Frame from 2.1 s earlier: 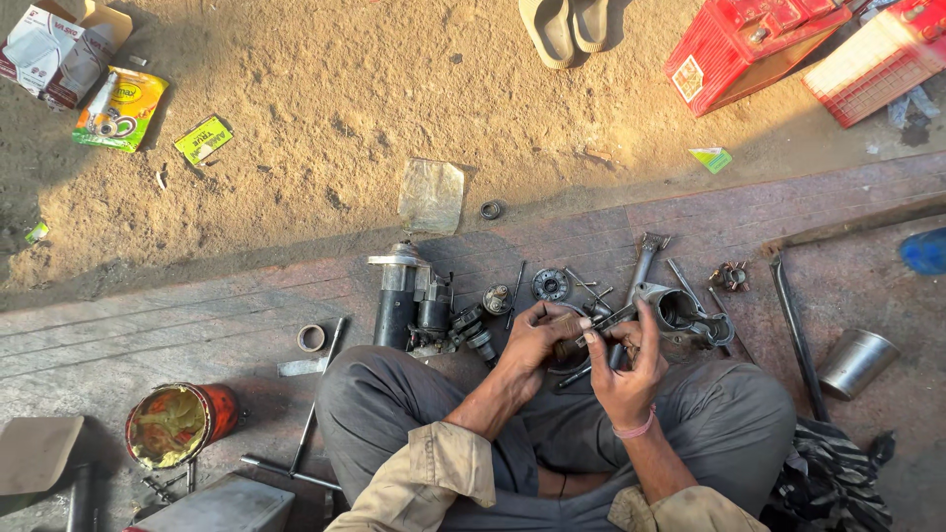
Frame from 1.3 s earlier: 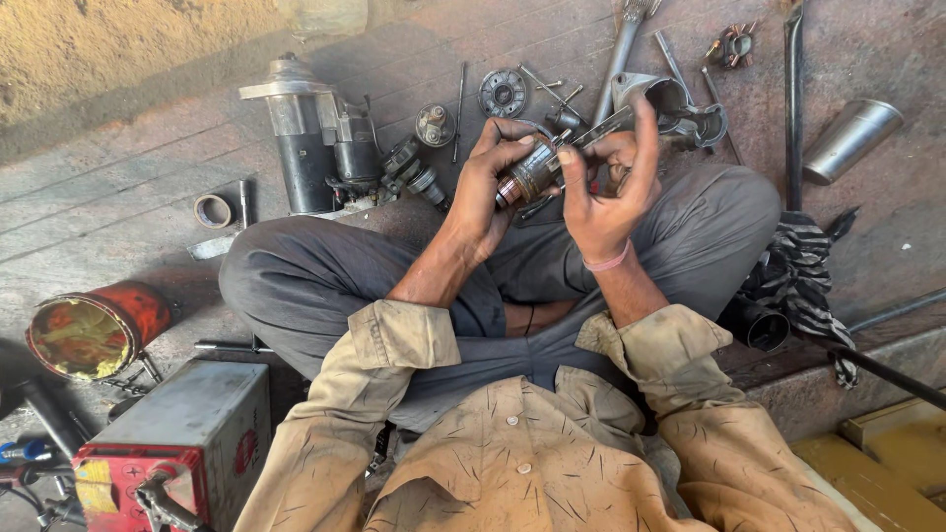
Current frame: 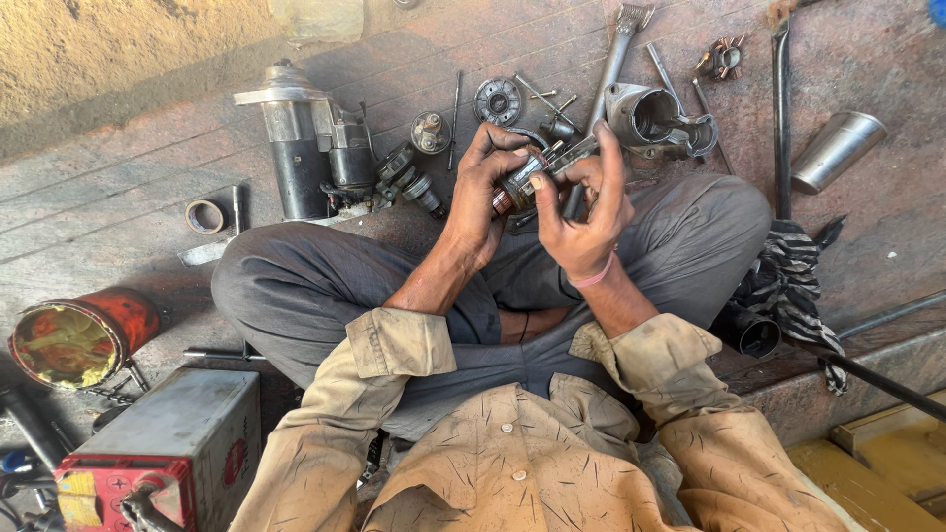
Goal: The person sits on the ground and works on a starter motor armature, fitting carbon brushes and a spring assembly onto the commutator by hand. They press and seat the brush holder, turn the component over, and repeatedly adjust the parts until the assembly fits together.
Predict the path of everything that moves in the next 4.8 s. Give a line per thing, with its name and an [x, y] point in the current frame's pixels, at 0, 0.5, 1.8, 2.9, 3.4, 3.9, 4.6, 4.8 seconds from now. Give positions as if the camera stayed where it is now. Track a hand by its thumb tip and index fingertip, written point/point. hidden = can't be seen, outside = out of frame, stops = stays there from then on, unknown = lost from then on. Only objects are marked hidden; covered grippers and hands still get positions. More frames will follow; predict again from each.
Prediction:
flat metal blade: [568, 157] [591, 142] [565, 147] [571, 148] [583, 140] [587, 136] [581, 142] [589, 135]

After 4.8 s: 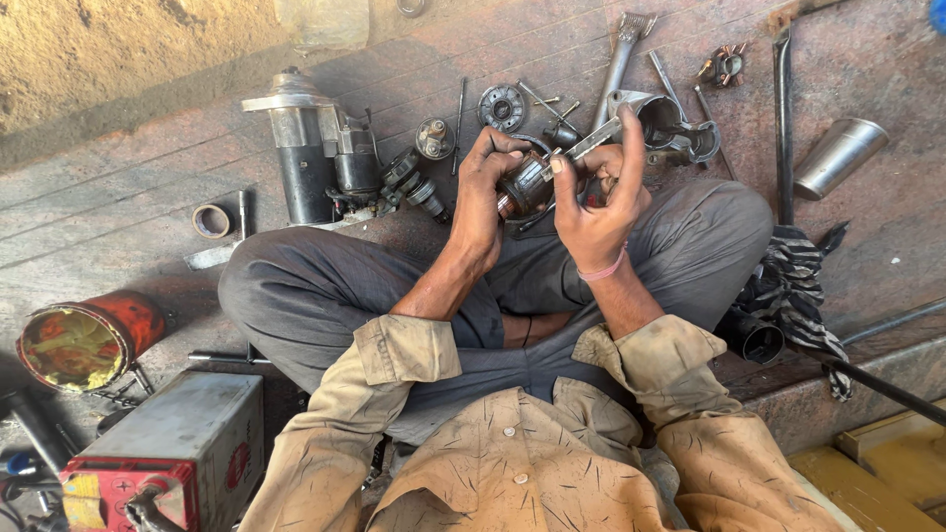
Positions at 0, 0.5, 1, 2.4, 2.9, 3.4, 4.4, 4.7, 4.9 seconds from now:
flat metal blade: [591, 140] [588, 145] [597, 145] [587, 151] [575, 156] [580, 150] [581, 148] [588, 143] [575, 154]
left hand: [512, 160]/[517, 156] [506, 154]/[519, 157] [482, 132]/[534, 151] [527, 159]/[526, 157] [527, 158]/[526, 156] [520, 157]/[528, 155] stops

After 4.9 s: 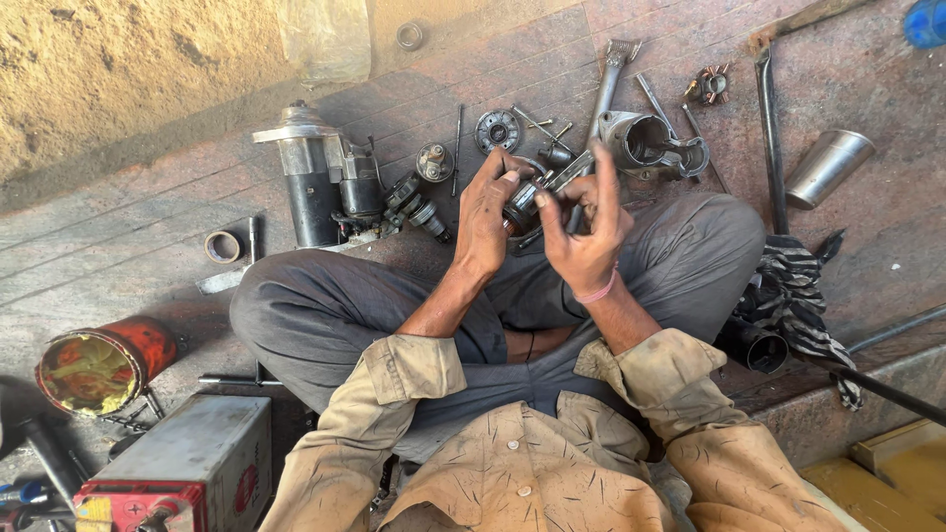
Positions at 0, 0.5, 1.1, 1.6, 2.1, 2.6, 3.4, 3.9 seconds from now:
starter motor armature with copper commutator: [523, 204] [523, 204] [528, 205] [530, 206] [530, 205] [527, 202] [519, 183] [490, 157]
flat metal blade: [568, 173] [562, 177] [578, 167] [584, 159] [578, 161] [576, 161] [628, 150] [560, 175]
left hand: [509, 178]/[526, 177] [509, 179]/[527, 177] [513, 183]/[524, 177] [512, 183]/[527, 177] [514, 184]/[522, 178] [517, 187]/[519, 179] [495, 154]/[535, 155] [476, 143]/[476, 132]
right hand: [551, 186]/[611, 136] [543, 192]/[600, 141] [550, 183]/[611, 133] [552, 180]/[613, 128] [549, 180]/[609, 131] [546, 185]/[602, 133] [608, 155]/[661, 123] [553, 173]/[568, 155]

